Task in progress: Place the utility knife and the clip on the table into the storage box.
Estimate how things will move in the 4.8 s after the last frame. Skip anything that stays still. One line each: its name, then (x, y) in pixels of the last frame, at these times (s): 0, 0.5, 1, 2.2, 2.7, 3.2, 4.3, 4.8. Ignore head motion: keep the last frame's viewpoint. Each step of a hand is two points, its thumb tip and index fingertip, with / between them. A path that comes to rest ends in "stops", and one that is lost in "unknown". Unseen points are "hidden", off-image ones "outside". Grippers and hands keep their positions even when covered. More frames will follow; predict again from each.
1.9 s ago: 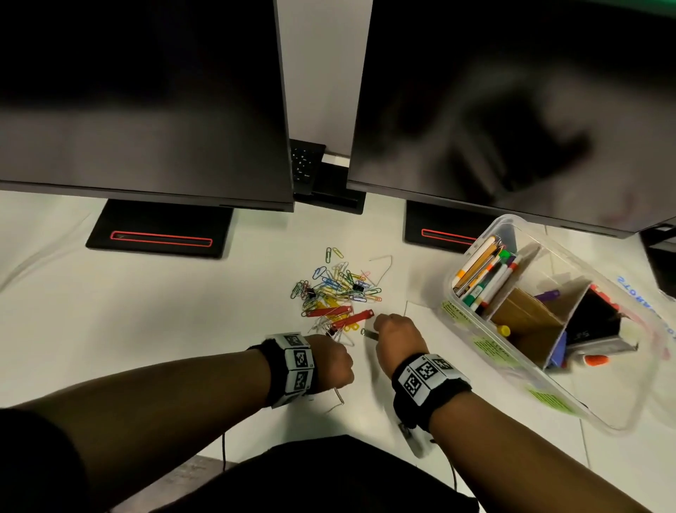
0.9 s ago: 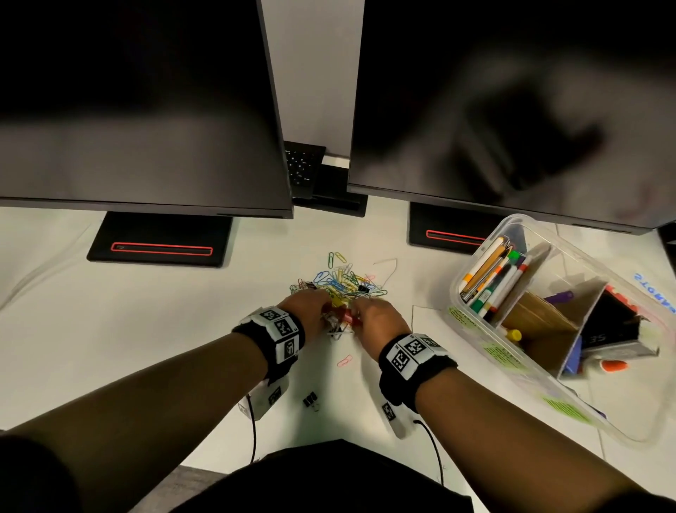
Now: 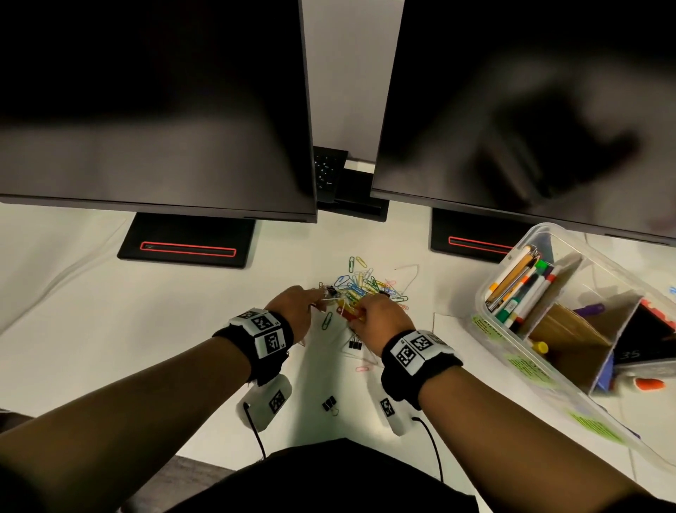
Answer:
red plastic fastener strips: (349, 314) (348, 323) (410, 309) (417, 302) (608, 281) hidden hidden hidden
yellow plastic fastener strips: (344, 308) (338, 318) (374, 326) (409, 312) (586, 285) hidden hidden hidden
left hand: (301, 302)/(322, 302) (294, 311)/(323, 316) (338, 316)/(333, 323) (347, 292)/(358, 290) (511, 277)/(519, 282) (627, 252)/(628, 266) (562, 275)/(584, 274) (463, 266)/(480, 269)
right hand: (353, 319)/(359, 318) (358, 323)/(357, 316) (398, 317)/(397, 313) (411, 312)/(415, 324) (594, 292)/(589, 297) (618, 300)/(600, 283) (597, 319)/(595, 306) (557, 319)/(572, 317)

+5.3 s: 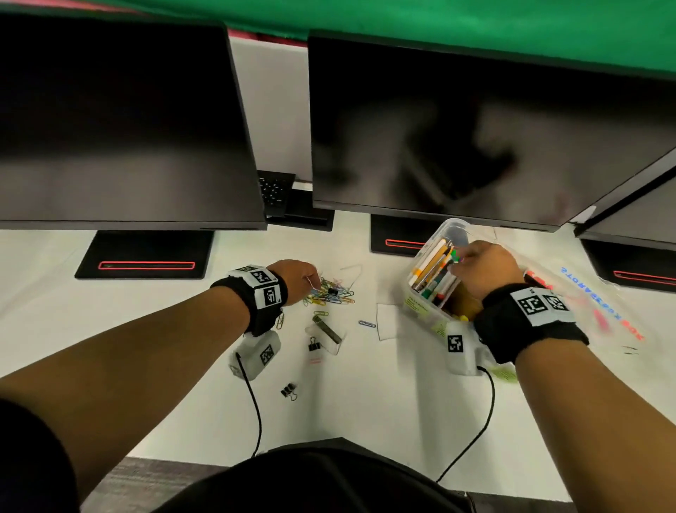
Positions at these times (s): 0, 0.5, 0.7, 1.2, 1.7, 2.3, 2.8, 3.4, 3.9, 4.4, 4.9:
silver metal fastener strips: (327, 329) (327, 328) (325, 326) (344, 343) (388, 354) (382, 320) (375, 321) (375, 320) (365, 321) (363, 301) (365, 306)
white plastic fastener prong: (355, 270) (355, 270) (355, 270) (355, 270) (358, 271) (332, 281) hidden hidden hidden hidden (329, 291)
left hand: (309, 282)/(319, 285) (252, 325)/(267, 325) (247, 326)/(259, 326) (309, 285)/(317, 284) (353, 279)/(358, 259) (320, 275)/(321, 279) (337, 272)/(330, 267) (337, 283)/(338, 276) (288, 273)/(301, 279) (308, 308)/(315, 309) (321, 283)/(319, 286)
right hand: (450, 266)/(454, 258) (321, 346)/(334, 318) (330, 327)/(334, 324) (354, 343)/(350, 339) (391, 355)/(386, 357) (379, 323)/(386, 330) (379, 330)/(391, 330) (374, 322)/(385, 324) (369, 326)/(375, 323) (363, 304)/(365, 295) (364, 299)/(360, 309)

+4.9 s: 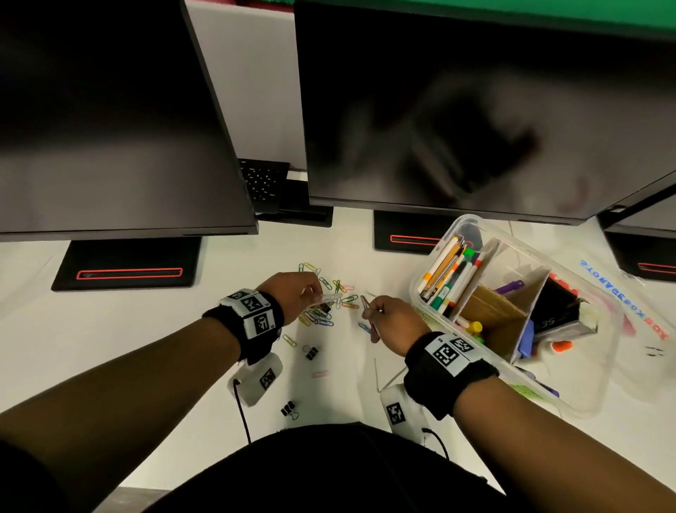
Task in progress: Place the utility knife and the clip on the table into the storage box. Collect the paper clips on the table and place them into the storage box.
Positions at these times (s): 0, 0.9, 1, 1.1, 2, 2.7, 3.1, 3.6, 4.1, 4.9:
silver metal fastener strips: (370, 314) (517, 273) (513, 277) hidden hidden hidden hidden hidden hidden hidden
white plastic fastener prong: (330, 299) (530, 251) (520, 259) (513, 262) hidden hidden hidden hidden hidden hidden
black binder clip: (312, 353) (312, 353) (312, 353) (312, 353) (312, 353) (312, 353) (312, 353) (310, 346) (327, 341) (324, 339)
left hand: (321, 292)/(319, 294) (514, 238)/(513, 243) (508, 248)/(500, 251) (505, 254)/(493, 254) (509, 230)/(514, 232) (305, 283)/(315, 276) (273, 378)/(274, 348) (286, 413)/(298, 396) (281, 328)/(294, 321) (287, 295)/(292, 293)
right hand: (368, 308)/(365, 320) (513, 286)/(532, 279) (509, 298)/(528, 287) (514, 285)/(526, 283) (538, 248)/(529, 240) (366, 278)/(361, 282) (359, 330)/(369, 315) (305, 353)/(303, 342) (335, 302)/(333, 299) (328, 333)/(322, 328)

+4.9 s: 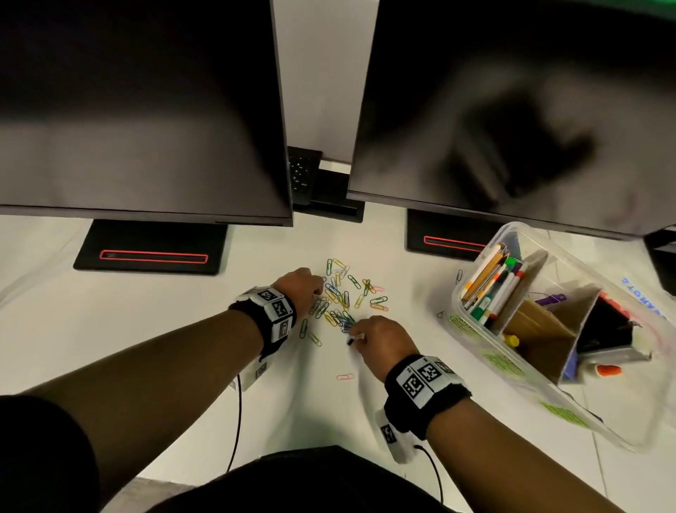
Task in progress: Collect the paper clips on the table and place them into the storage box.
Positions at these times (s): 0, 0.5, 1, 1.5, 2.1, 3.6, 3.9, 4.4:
black binder clip: (352, 341) (363, 326) (386, 340) (409, 358) hidden hidden hidden (582, 306)
black binder clip: (359, 314) (361, 319) (389, 342) (411, 358) hidden hidden hidden hidden
black binder clip: (318, 292) (319, 295) (322, 309) (327, 307) (337, 316) (367, 302) (473, 264) hidden
left hand: (315, 292)/(319, 289) (308, 289)/(317, 286) (302, 294)/(319, 299) (330, 311)/(323, 300) (342, 318)/(338, 306) (365, 308)/(368, 300) (464, 265)/(467, 258) (571, 277)/(580, 259)
right hand: (356, 336)/(349, 329) (361, 315)/(363, 321) (384, 323)/(382, 332) (395, 341)/(399, 348) (347, 315)/(350, 329) (381, 294)/(378, 307) (482, 264)/(477, 271) (580, 287)/(583, 286)

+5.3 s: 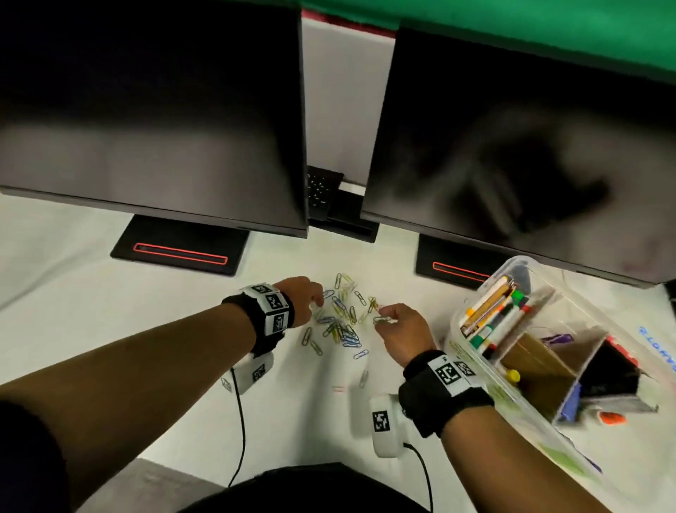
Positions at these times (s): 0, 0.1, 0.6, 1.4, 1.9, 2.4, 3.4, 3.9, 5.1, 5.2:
bunch of colored paper clips: (342, 319) (342, 319) (342, 319) (343, 310) (344, 315) (338, 314) (342, 364) (340, 366) (584, 331) (592, 331)
left hand: (305, 307)/(320, 303) (297, 311)/(312, 305) (284, 366)/(304, 309) (313, 376)/(336, 323) (321, 391)/(353, 373) (297, 356)/(283, 297) (337, 371)/(336, 316) (329, 383)/(336, 338) (567, 326)/(566, 315) (576, 327)/(573, 316)
right hand: (378, 321)/(377, 315) (385, 317)/(400, 301) (415, 295)/(456, 294) (392, 342)/(422, 322) (393, 339)/(396, 313) (342, 296)/(359, 270) (334, 383)/(359, 340) (337, 389)/(351, 345) (573, 340)/(574, 346) (583, 340)/(585, 345)

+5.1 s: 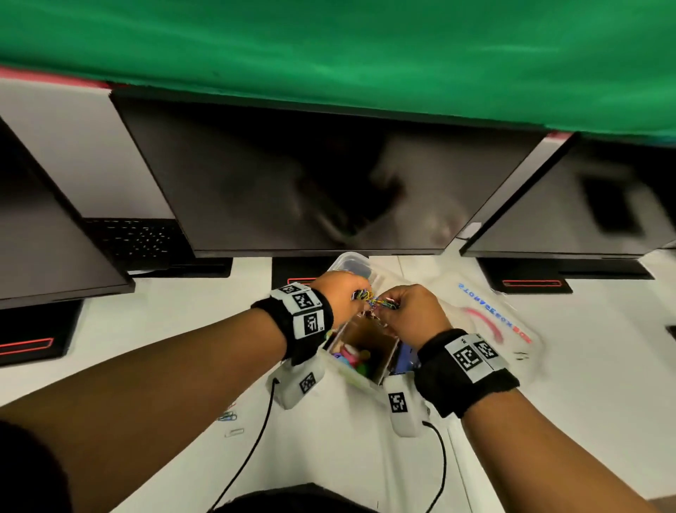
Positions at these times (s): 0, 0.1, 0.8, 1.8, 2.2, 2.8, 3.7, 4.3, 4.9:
small bunch of colored paper clips: (228, 417) (228, 417) (228, 417) (199, 402) (205, 394) (208, 389) (201, 403) (207, 396) (317, 297)
left hand: (367, 300)/(370, 291) (379, 299)/(379, 291) (348, 285)/(360, 290) (179, 429)/(187, 399) (212, 391)/(215, 373) (195, 400)/(211, 361) (210, 397)/(209, 392) (215, 398)/(215, 391) (318, 300)/(325, 292)
right hand: (375, 310)/(371, 315) (387, 307)/(384, 311) (396, 299)/(382, 297) (252, 450)/(265, 393) (230, 399)/(226, 387) (231, 386)/(219, 355) (215, 403)/(218, 403) (226, 405)/(215, 397) (323, 307)/(326, 304)

